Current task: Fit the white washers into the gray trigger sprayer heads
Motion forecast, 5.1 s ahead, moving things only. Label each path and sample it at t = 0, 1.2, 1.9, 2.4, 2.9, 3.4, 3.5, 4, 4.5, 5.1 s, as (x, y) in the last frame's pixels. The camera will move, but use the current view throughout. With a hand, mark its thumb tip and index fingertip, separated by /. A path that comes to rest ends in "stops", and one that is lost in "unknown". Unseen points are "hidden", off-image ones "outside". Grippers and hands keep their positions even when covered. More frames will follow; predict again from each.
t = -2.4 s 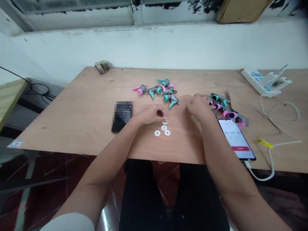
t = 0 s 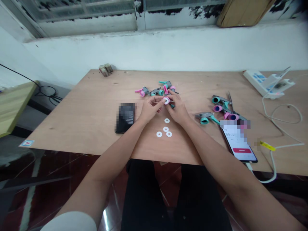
pink and gray sprayer head: (167, 98) (167, 100) (158, 106) (159, 105) (157, 107) stops
teal and gray sprayer head: (206, 119) (206, 119) (206, 119) (206, 119) (191, 116) (178, 111) (175, 105) (171, 101) (168, 104) (168, 103)
white washer: (167, 121) (167, 121) (167, 121) (167, 121) (167, 121) (165, 120) (164, 114) (162, 102) (165, 103) (165, 101)
left hand: (167, 101)/(164, 99) (165, 103)/(164, 101) (148, 89)/(148, 97) (156, 94)/(153, 101) (166, 124)/(169, 121) (169, 123)/(164, 119) (168, 113)/(164, 112) (163, 99)/(162, 97) (167, 103)/(162, 102) (164, 105)/(164, 105)
right hand: (166, 103)/(163, 98) (167, 103)/(164, 98) (161, 110)/(155, 106) (164, 105)/(161, 104) (184, 117)/(189, 114) (177, 113)/(174, 106) (172, 107)/(170, 95) (167, 104)/(169, 92) (163, 108)/(163, 95) (164, 107)/(164, 95)

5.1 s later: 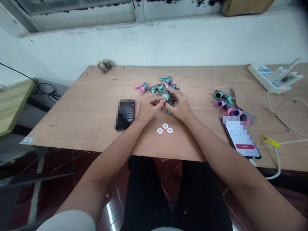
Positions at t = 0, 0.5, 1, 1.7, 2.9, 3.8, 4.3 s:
teal and gray sprayer head: (169, 98) (169, 98) (169, 98) (169, 98) (179, 100) stops
teal and gray sprayer head: (222, 96) (222, 96) (222, 96) (222, 96) (191, 95) (173, 98) (169, 103)
white washer: (166, 126) (166, 126) (166, 126) (166, 126) (167, 121) (162, 96) (166, 101)
left hand: (165, 100)/(165, 100) (162, 100)/(164, 99) (163, 101)/(164, 100) (163, 101)/(162, 101) (168, 126)/(168, 121) (164, 96)/(166, 92) (169, 101)/(165, 99)
right hand: (164, 103)/(164, 90) (164, 103)/(164, 90) (165, 103)/(164, 91) (168, 102)/(165, 91) (192, 97)/(188, 90) (169, 100)/(169, 86) (163, 105)/(162, 100)

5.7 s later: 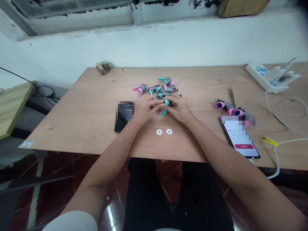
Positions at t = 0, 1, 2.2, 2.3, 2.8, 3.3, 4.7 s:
teal and gray sprayer head: (169, 104) (193, 97) (189, 106) stops
pink and gray sprayer head: (222, 105) (222, 105) (196, 97) (196, 96) (182, 92) (166, 104) (168, 105)
white washer: (169, 132) (169, 132) (170, 124) (170, 123) (169, 111) (163, 101) (166, 103)
left hand: (164, 105)/(165, 102) (165, 108)/(165, 109) (170, 126)/(170, 123) (170, 126)/(170, 123) (170, 114)/(167, 110) (166, 105)/(164, 101) (165, 105)/(164, 102)
right hand: (162, 106)/(161, 100) (186, 97)/(188, 94) (191, 99)/(193, 95) (192, 97)/(196, 91) (176, 96)/(181, 83) (161, 109)/(158, 99) (164, 108)/(161, 101)

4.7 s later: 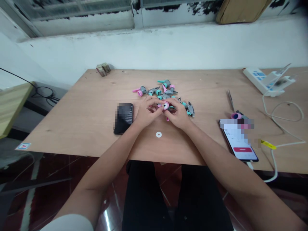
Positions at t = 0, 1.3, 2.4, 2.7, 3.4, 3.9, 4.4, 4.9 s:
pink and gray sprayer head: (238, 117) (238, 117) (238, 117) (244, 116) (168, 100) (169, 102) (168, 104) (169, 105)
white washer: (158, 135) (158, 135) (158, 132) (157, 128) (162, 98) (165, 100) stops
left hand: (164, 107)/(164, 104) (163, 109)/(164, 106) (162, 134)/(158, 132) (162, 129)/(157, 130) (163, 97)/(161, 95) (164, 99)/(163, 97) (167, 100)/(162, 102) (165, 103)/(166, 102)

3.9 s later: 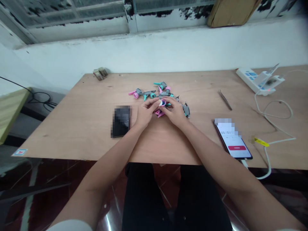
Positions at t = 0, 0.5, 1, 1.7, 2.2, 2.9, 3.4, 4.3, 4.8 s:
pink and gray sprayer head: (165, 104) (164, 107) (164, 107) (164, 109) (163, 109) (164, 104) (162, 104) (159, 106) (158, 107)
left hand: (160, 102)/(159, 100) (162, 103)/(158, 104) (161, 106)/(161, 105) (159, 108)/(160, 108) (158, 109)/(159, 108) (161, 105)/(157, 97) (162, 108)/(161, 98) (160, 104)/(157, 101) (160, 104)/(157, 103)

